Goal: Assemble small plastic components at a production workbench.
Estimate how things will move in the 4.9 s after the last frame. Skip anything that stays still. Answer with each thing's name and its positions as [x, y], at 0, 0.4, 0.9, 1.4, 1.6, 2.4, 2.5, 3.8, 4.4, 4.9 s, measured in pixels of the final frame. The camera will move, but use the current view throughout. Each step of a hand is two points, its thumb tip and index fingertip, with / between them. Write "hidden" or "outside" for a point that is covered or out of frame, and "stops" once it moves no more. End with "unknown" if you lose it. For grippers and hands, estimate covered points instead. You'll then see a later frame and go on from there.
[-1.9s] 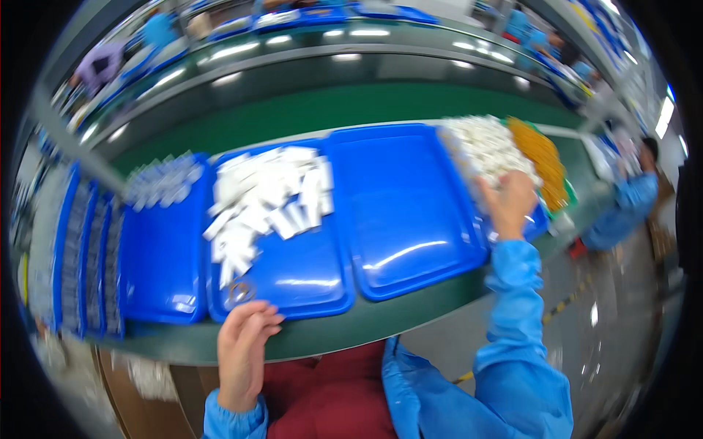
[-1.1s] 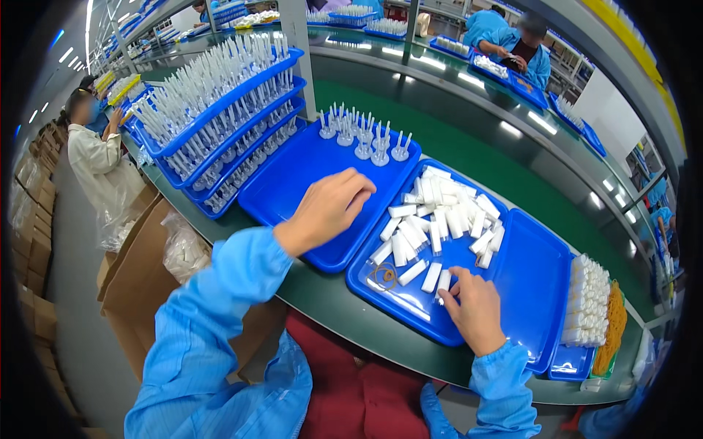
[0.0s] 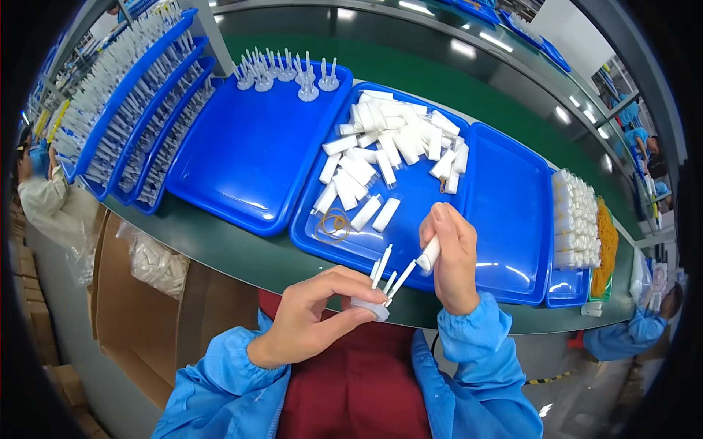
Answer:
clear four-pronged plastic base: [370, 307] [374, 310] [343, 288] [373, 302] [379, 305] [342, 281] [340, 282] [335, 272] [354, 277] [369, 292]
white plastic tube: [429, 254] [427, 268] [366, 255] [387, 270] [393, 272] [344, 250] [339, 250] [310, 242] [342, 244] [358, 255]
white plastic tube: [386, 214] [386, 214] [382, 215] [422, 216] [408, 238] [351, 252] [349, 254] [317, 242] hidden hidden
white plastic tube: [366, 213] [366, 213] [366, 213] [366, 213] [366, 213] [364, 212] [364, 221] [340, 239] [373, 247] [385, 270]
white plastic tube: [345, 192] [345, 192] [345, 192] [345, 192] [345, 192] [345, 192] [345, 192] [343, 186] [375, 205] [405, 223]
left hand: [368, 316]/[377, 294] [369, 318]/[376, 302] [340, 294]/[337, 280] [363, 308]/[374, 294] [368, 309]/[383, 298] [340, 289]/[334, 276] [335, 289]/[331, 278] [329, 279]/[327, 268] [345, 293]/[361, 281] [351, 303]/[378, 298]
right hand: [434, 206]/[427, 235] [431, 218]/[429, 248] [389, 208]/[402, 202] [427, 201]/[424, 186] [417, 218]/[406, 206] [376, 217]/[369, 200] [380, 226]/[373, 211] [346, 191]/[349, 174] [359, 269]/[374, 216] [417, 212]/[406, 190]

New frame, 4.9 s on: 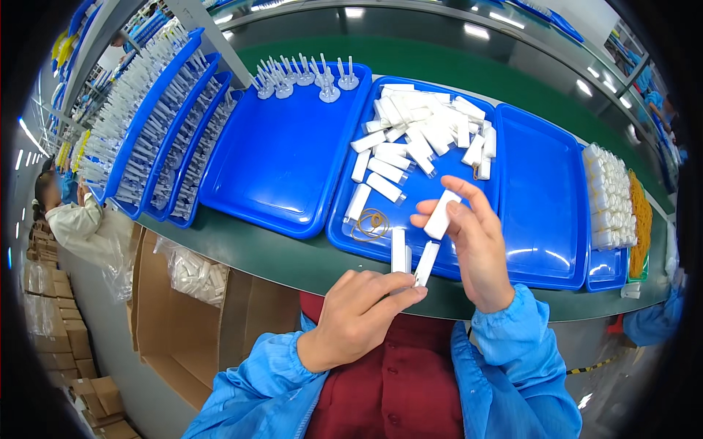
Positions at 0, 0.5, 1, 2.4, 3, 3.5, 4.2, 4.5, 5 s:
white plastic tube: [398, 250] [394, 245] [372, 287] [338, 275] [323, 272] [310, 266] [313, 263] [350, 244] [403, 303]
white plastic tube: hidden hidden [375, 288] [342, 274] [327, 271] [310, 266] [316, 263] [370, 240] [437, 274]
white plastic tube: [426, 263] [405, 277] [383, 292] [342, 274] [328, 271] [311, 266] [316, 263] [371, 239] [438, 273]
white plastic tube: [443, 214] [418, 258] [389, 294] [341, 274] [327, 271] [310, 266] [315, 263] [368, 240] [435, 276]
yellow rubber band: hidden hidden [374, 223] [368, 216] [487, 74] [420, 60] stops
orange rubber band: [370, 224] [370, 224] [370, 224] [370, 224] [370, 224] [371, 224] [409, 207] [407, 241] [425, 280]
left hand: [394, 299]/[420, 292] [390, 286]/[391, 272] [404, 311]/[414, 292] [385, 275]/[370, 278] [368, 267]/[355, 271] [350, 262]/[338, 268] [357, 259]/[345, 265] [407, 242]/[395, 240] [446, 300]/[442, 287]
right hand: [453, 202]/[441, 180] [419, 256]/[417, 221] [382, 313]/[376, 259] [373, 207]/[377, 202] [500, 114]/[502, 111] [379, 217]/[387, 213] [421, 213]/[424, 206] [424, 256]/[430, 251] [415, 298]/[413, 245]

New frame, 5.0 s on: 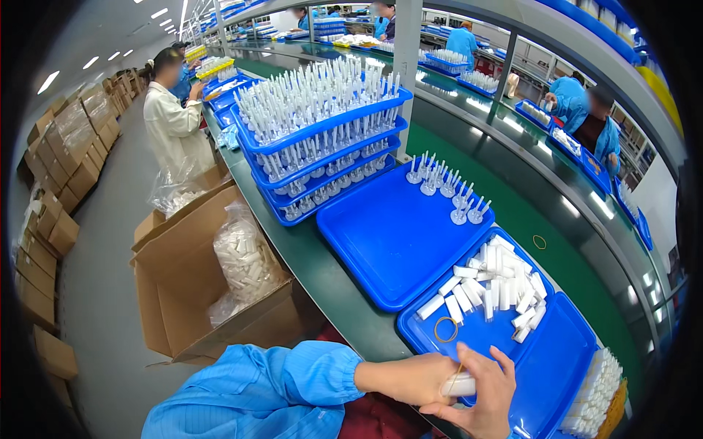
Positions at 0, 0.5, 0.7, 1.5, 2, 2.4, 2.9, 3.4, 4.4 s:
clear four-pronged plastic base: hidden [427, 404] [434, 402] [458, 395] outside stops
white plastic tube: [459, 385] [442, 391] [447, 344] [481, 403] outside outside stops
white plastic tube: [459, 385] [450, 356] [446, 344] [497, 405] outside hidden hidden hidden hidden
white plastic tube: [459, 385] [450, 356] [446, 344] [497, 405] outside hidden hidden hidden hidden
white plastic tube: [459, 385] [450, 356] [446, 344] [497, 405] outside hidden hidden hidden hidden
orange rubber band: [451, 384] [451, 344] [450, 327] [496, 405] hidden hidden hidden hidden hidden
clear four-pronged plastic base: hidden hidden hidden hidden hidden hidden [477, 222] [464, 202] [445, 386]
white plastic tube: hidden hidden hidden hidden hidden hidden [488, 304] [487, 339] [480, 363]
left hand: [449, 406]/[451, 397] [457, 382]/[448, 405] [471, 356]/[477, 341] [435, 426]/[483, 355] [433, 382]/[458, 355] [428, 379]/[451, 359] [432, 338]/[450, 325] [450, 212]/[459, 210] [419, 396]/[432, 385]
right hand: [438, 392]/[463, 357] [430, 406]/[443, 380] [506, 392]/[494, 338] [483, 414]/[516, 393] unknown

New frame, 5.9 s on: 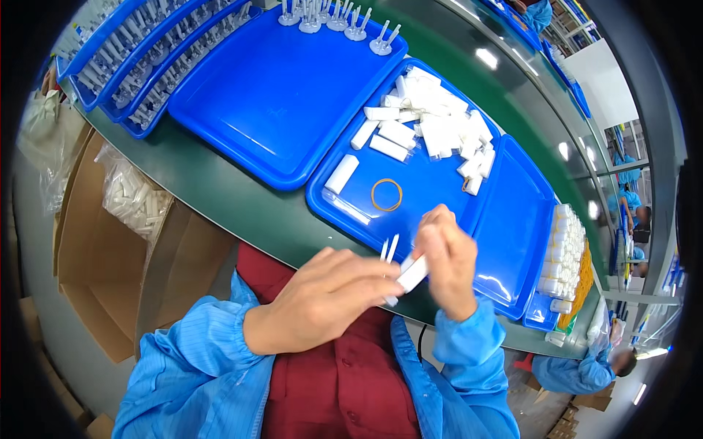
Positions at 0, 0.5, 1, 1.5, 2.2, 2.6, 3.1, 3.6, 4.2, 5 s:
orange rubber band: [386, 194] [386, 194] [386, 194] [386, 194] [386, 194] [386, 194] [386, 194] [386, 194] [396, 192] [456, 258]
clear four-pronged plastic base: [389, 296] [351, 264] [376, 301] [362, 285] [374, 309] [375, 307] hidden hidden hidden hidden
white plastic tube: [404, 269] [358, 233] [369, 255] [357, 239] [372, 252] [389, 258] [358, 280] [343, 281] [336, 271] [394, 254]
white plastic tube: [413, 274] [373, 237] [376, 255] [366, 238] [379, 254] [394, 258] [364, 278] [348, 278] [339, 269] [394, 252]
white plastic tube: [389, 148] [389, 149] [426, 246] [387, 260] [401, 282] [398, 296] [375, 289] [355, 280] [341, 267] [394, 251]
white plastic tube: [397, 136] [397, 136] [397, 136] [397, 136] [434, 250] [403, 293] [375, 288] [355, 280] [342, 267] [394, 251]
left hand: [377, 299]/[394, 284] [348, 268]/[354, 255] [370, 305]/[391, 298] [362, 281]/[364, 269] [363, 308]/[386, 306] [369, 309]/[392, 291] [389, 314]/[394, 282] [380, 306]/[372, 296] [375, 293]/[355, 288] [426, 289]/[418, 277]
right hand: [414, 233]/[413, 254] [400, 164]/[402, 142] [434, 198]/[425, 228] [395, 211]/[392, 218] [438, 204]/[434, 232] [398, 263]/[411, 267] [360, 316]/[381, 257] [388, 252]/[389, 214] [402, 206]/[406, 197] [445, 240]/[483, 200]

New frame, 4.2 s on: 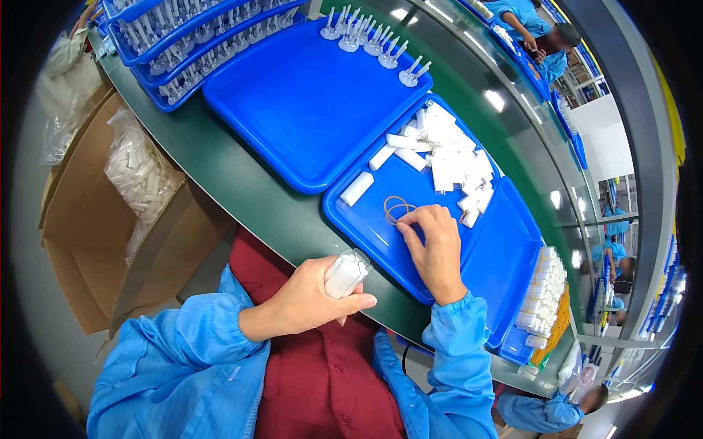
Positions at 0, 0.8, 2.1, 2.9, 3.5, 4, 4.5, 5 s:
orange rubber band: [402, 214] [455, 275] [404, 297] hidden hidden hidden hidden hidden
white plastic tube: [345, 274] [397, 265] [394, 297] [529, 335] [535, 341] stops
white plastic tube: [345, 274] [397, 264] [404, 299] [528, 335] hidden hidden hidden hidden
white plastic tube: [345, 274] [397, 264] [404, 299] [528, 335] hidden hidden hidden hidden
white plastic tube: [345, 274] [413, 264] [451, 306] [533, 336] hidden hidden hidden hidden
clear four-pronged plastic base: hidden hidden hidden hidden [421, 64] [411, 62] [417, 77] [439, 315]
white plastic tube: hidden hidden hidden hidden hidden [444, 232] [448, 247] [441, 279]
left hand: [373, 303]/[354, 296] [422, 303]/[416, 291] [400, 299]/[438, 237] [405, 294]/[438, 261] [393, 260]/[414, 234] [385, 85]/[395, 81] [384, 79]/[400, 70] [381, 317]/[397, 305]
right hand: [403, 228]/[409, 220] [445, 260]/[481, 230] [394, 319]/[415, 279] [528, 335]/[540, 334] [466, 218]/[480, 208] [437, 234]/[446, 235] [448, 258]/[452, 244] [462, 245]/[438, 269]

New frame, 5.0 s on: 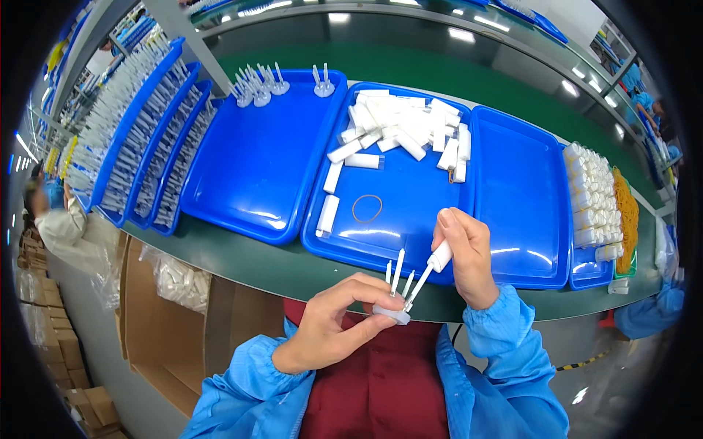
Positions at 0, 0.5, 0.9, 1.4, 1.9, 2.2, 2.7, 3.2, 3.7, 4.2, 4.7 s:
clear four-pronged plastic base: [392, 312] [375, 321] [313, 290] [352, 319] [368, 327] [357, 315] [323, 293] [346, 320] [360, 324] [311, 294] [302, 292]
white plastic tube: [442, 256] [402, 311] [354, 258] [398, 286] [407, 297] [383, 278] [352, 260] [366, 282] [373, 288] [322, 258] [317, 251]
white plastic tube: [362, 160] [362, 160] [365, 162] [420, 250] [431, 267] [399, 301] [361, 261] [363, 282] [373, 288] [323, 258] [329, 258]
white plastic tube: hidden hidden hidden [349, 170] [349, 170] [349, 170] [360, 173] [424, 248] [418, 292] [353, 251] [349, 258]
white plastic tube: [333, 177] [333, 177] [333, 177] [333, 177] [333, 177] [333, 177] [333, 177] [333, 177] [333, 177] [333, 177] [352, 170]
left hand: [389, 320]/[394, 304] [379, 321]/[383, 314] [339, 292]/[330, 280] [373, 324]/[385, 304] [384, 331]/[400, 317] [384, 317]/[383, 297] [352, 295]/[347, 282] [368, 325]/[381, 319] [377, 333]/[388, 327] [345, 296]/[334, 281] [334, 292]/[333, 280]
right hand: [444, 211]/[436, 246] [388, 279]/[407, 287] [379, 169]/[378, 155] [418, 212]/[422, 236] [424, 227]/[431, 251] [388, 274]/[402, 280] [377, 167]/[364, 160] [423, 206]/[421, 235] [400, 264]/[421, 273] [357, 195]/[346, 190] [372, 178]/[372, 170]

